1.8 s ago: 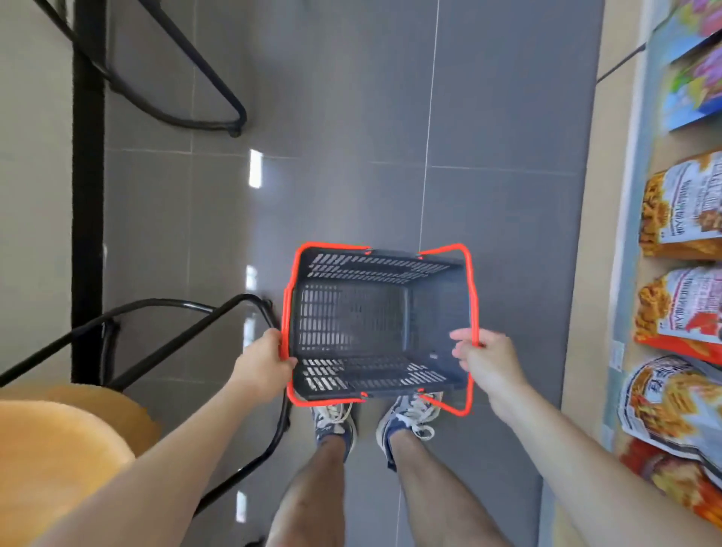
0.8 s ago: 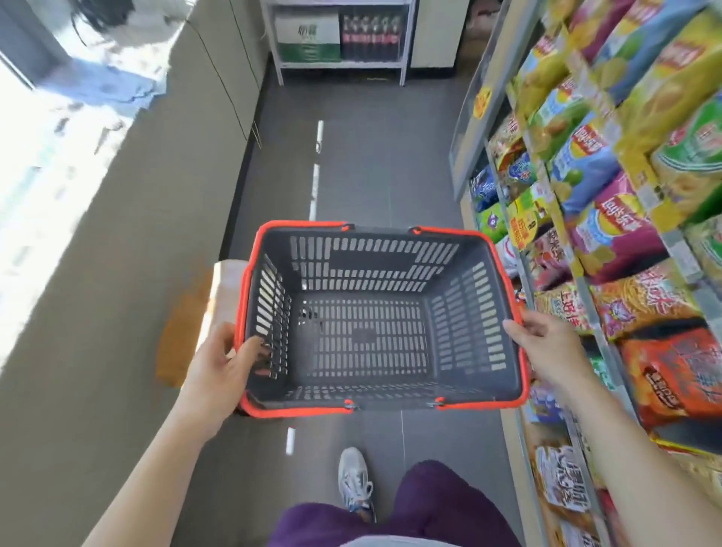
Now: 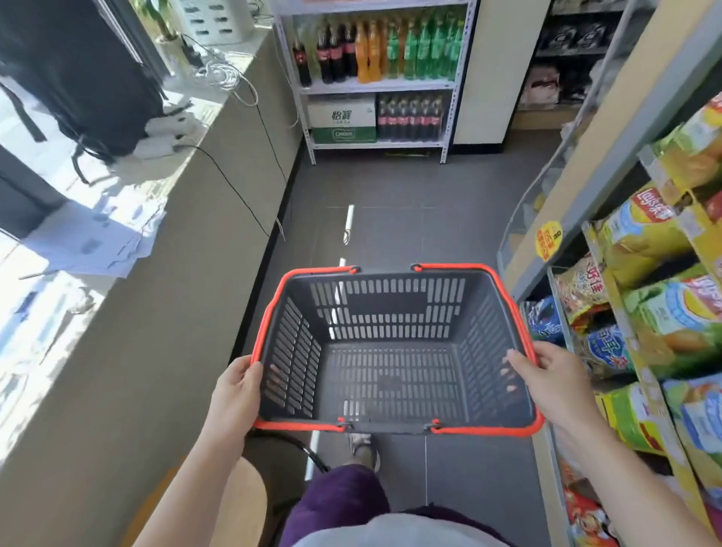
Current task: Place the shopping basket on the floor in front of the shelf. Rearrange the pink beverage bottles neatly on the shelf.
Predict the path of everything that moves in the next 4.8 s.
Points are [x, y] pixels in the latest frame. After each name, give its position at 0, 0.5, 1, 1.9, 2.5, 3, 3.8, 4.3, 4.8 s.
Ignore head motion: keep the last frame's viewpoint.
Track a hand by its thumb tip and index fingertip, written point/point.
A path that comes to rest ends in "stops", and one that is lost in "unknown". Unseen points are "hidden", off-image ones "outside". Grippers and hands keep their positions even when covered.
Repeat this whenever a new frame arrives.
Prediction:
black shopping basket with red handles: [393, 352] [365, 181] [371, 110] [359, 85] [365, 141] [366, 153] [354, 121] stops
left hand: [257, 362]/[272, 362] [271, 175]/[280, 176] [301, 108]/[307, 106] [315, 83]/[311, 86] [330, 145]/[331, 147] [338, 157]/[335, 158] outside outside outside
right hand: [509, 353]/[504, 361] [443, 172]/[439, 179] [429, 99]/[426, 102] [399, 81]/[397, 82] [390, 140]/[389, 135] [388, 153]/[395, 154] outside outside outside

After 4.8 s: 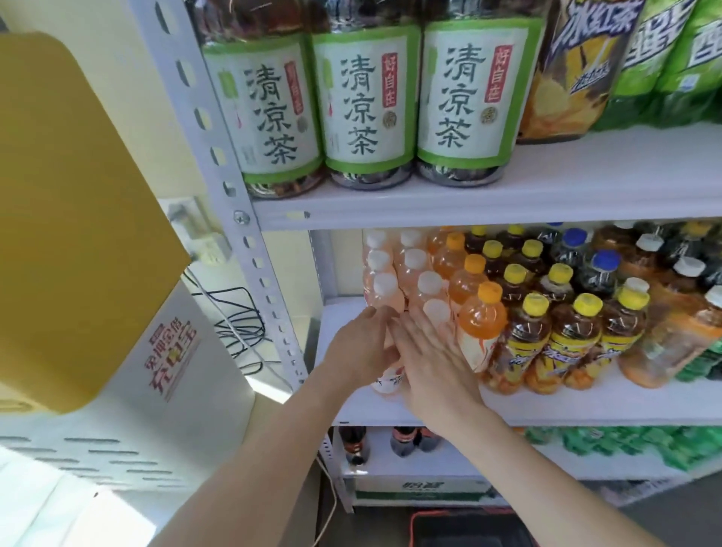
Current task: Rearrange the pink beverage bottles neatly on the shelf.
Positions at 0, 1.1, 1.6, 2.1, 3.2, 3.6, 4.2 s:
pink cherry drink bottle with white cap: [387, 333] [387, 370] [406, 372] [422, 370] [346, 285] [338, 276] [340, 266]
pink cherry drink bottle with white cap: [380, 271] [380, 271] [380, 271] [380, 271] hidden hidden [380, 351]
left hand: [400, 346]/[395, 316] [370, 286]/[362, 290] [399, 327]/[376, 290] [468, 375]/[407, 308] [357, 282]/[336, 263] [346, 272]/[322, 244] [351, 274]/[355, 270]
right hand: [403, 365]/[395, 309] [404, 433]/[405, 384] [451, 396]/[394, 421] [484, 387]/[443, 403] [393, 309]/[377, 280] [390, 297]/[377, 272] [390, 337]/[372, 304]

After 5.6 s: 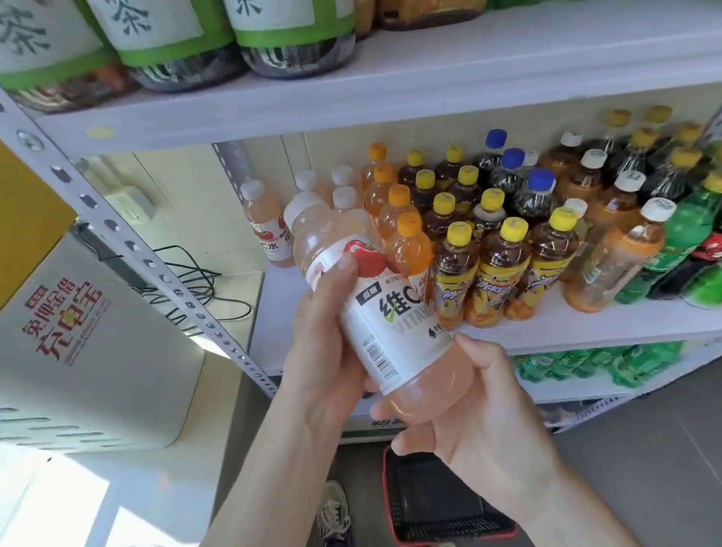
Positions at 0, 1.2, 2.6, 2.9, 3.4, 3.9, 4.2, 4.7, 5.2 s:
pink cherry drink bottle with white cap: [378, 310] [388, 298] [278, 250] [269, 242] [251, 218] stops
pink cherry drink bottle with white cap: [347, 203] [347, 203] [347, 203] [347, 203] [347, 203] [288, 272] [272, 294] [327, 316] [338, 313]
left hand: [367, 264]/[387, 259] [329, 212]/[354, 230] [273, 228]/[251, 225] [260, 215]/[240, 211] [309, 207]/[305, 177] [295, 232]/[282, 237] [219, 203]/[235, 233] [260, 209]/[282, 227] [271, 216]/[276, 219]
right hand: [411, 329]/[372, 338] [446, 317]/[393, 361] [354, 295]/[348, 244] [360, 298]/[354, 249] [365, 307]/[364, 258] [343, 288]/[349, 240] [358, 361]/[346, 303] [429, 306]/[365, 361] [403, 321]/[372, 327]

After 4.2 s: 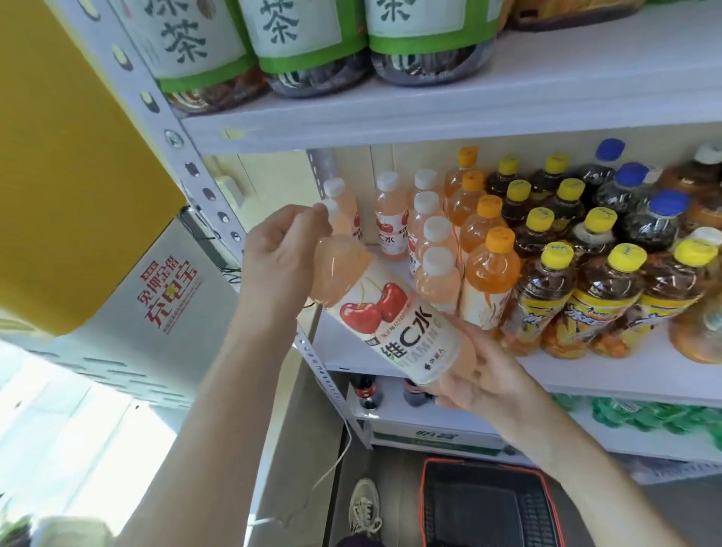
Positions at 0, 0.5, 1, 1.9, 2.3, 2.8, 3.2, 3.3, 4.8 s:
pink cherry drink bottle with white cap: [389, 316] [449, 356] [463, 353] [506, 347] [494, 341] [469, 356] [415, 329] [395, 312] [323, 248]
left hand: [319, 205]/[331, 236] [361, 215]/[376, 234] [375, 225]/[374, 227] [464, 258]/[425, 222] [413, 238]/[396, 225] [383, 259]/[382, 275] [389, 259]/[370, 271] [385, 256]/[358, 262] [386, 214]/[386, 183]
right hand: [444, 385]/[428, 318] [532, 340]/[448, 386] [499, 352]/[455, 348] [537, 351]/[477, 346] [534, 360]/[497, 329] [518, 349]/[461, 362] [448, 347]/[445, 333] [445, 346]/[446, 315] [430, 282]/[432, 268]

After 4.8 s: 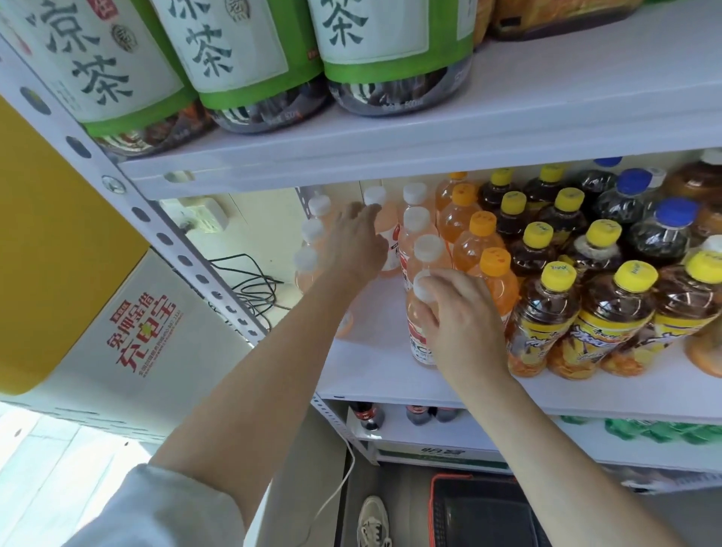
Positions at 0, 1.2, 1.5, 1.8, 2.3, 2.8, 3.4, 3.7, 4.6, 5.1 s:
pink cherry drink bottle with white cap: [384, 229] [356, 301] [324, 472] hidden outside outside hidden outside [305, 447] [334, 355]
left hand: [374, 234]/[373, 201] [371, 254]/[345, 240] [342, 256]/[327, 294] [352, 279]/[410, 294] [357, 305]/[385, 301] [335, 304]/[352, 332] [369, 371]/[371, 359] [352, 329]/[377, 309] [349, 366]/[302, 356] [333, 340]/[330, 309]
right hand: [423, 308]/[424, 294] [411, 347]/[424, 290] [351, 446]/[387, 354] [403, 533]/[350, 468] [480, 539]/[467, 405] [478, 543]/[434, 424] [525, 510]/[397, 449] [470, 517]/[450, 408] [336, 446]/[350, 365] [332, 382]/[344, 338]

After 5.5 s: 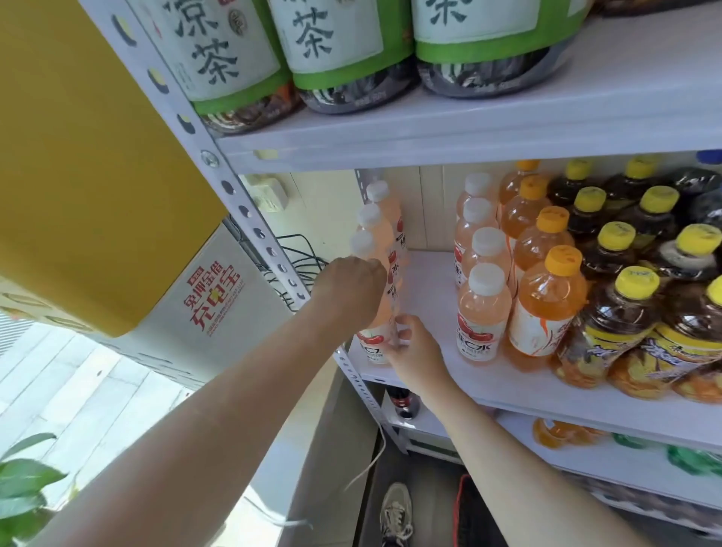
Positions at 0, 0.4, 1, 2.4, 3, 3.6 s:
pink cherry drink bottle with white cap: [376, 321] [364, 311] [365, 309] [358, 298] stops
pink cherry drink bottle with white cap: [483, 314] [483, 314] [483, 314] [468, 382] [601, 447] [637, 450]
left hand: [365, 283]/[362, 274] [351, 268]/[347, 266] [366, 273]/[349, 225] [406, 305]/[406, 327] [444, 322]/[466, 343] [474, 306]/[490, 346]
right hand: [377, 343]/[391, 322] [367, 323]/[380, 299] [370, 271]/[381, 266] [531, 424]/[524, 370] outside outside/[692, 411]

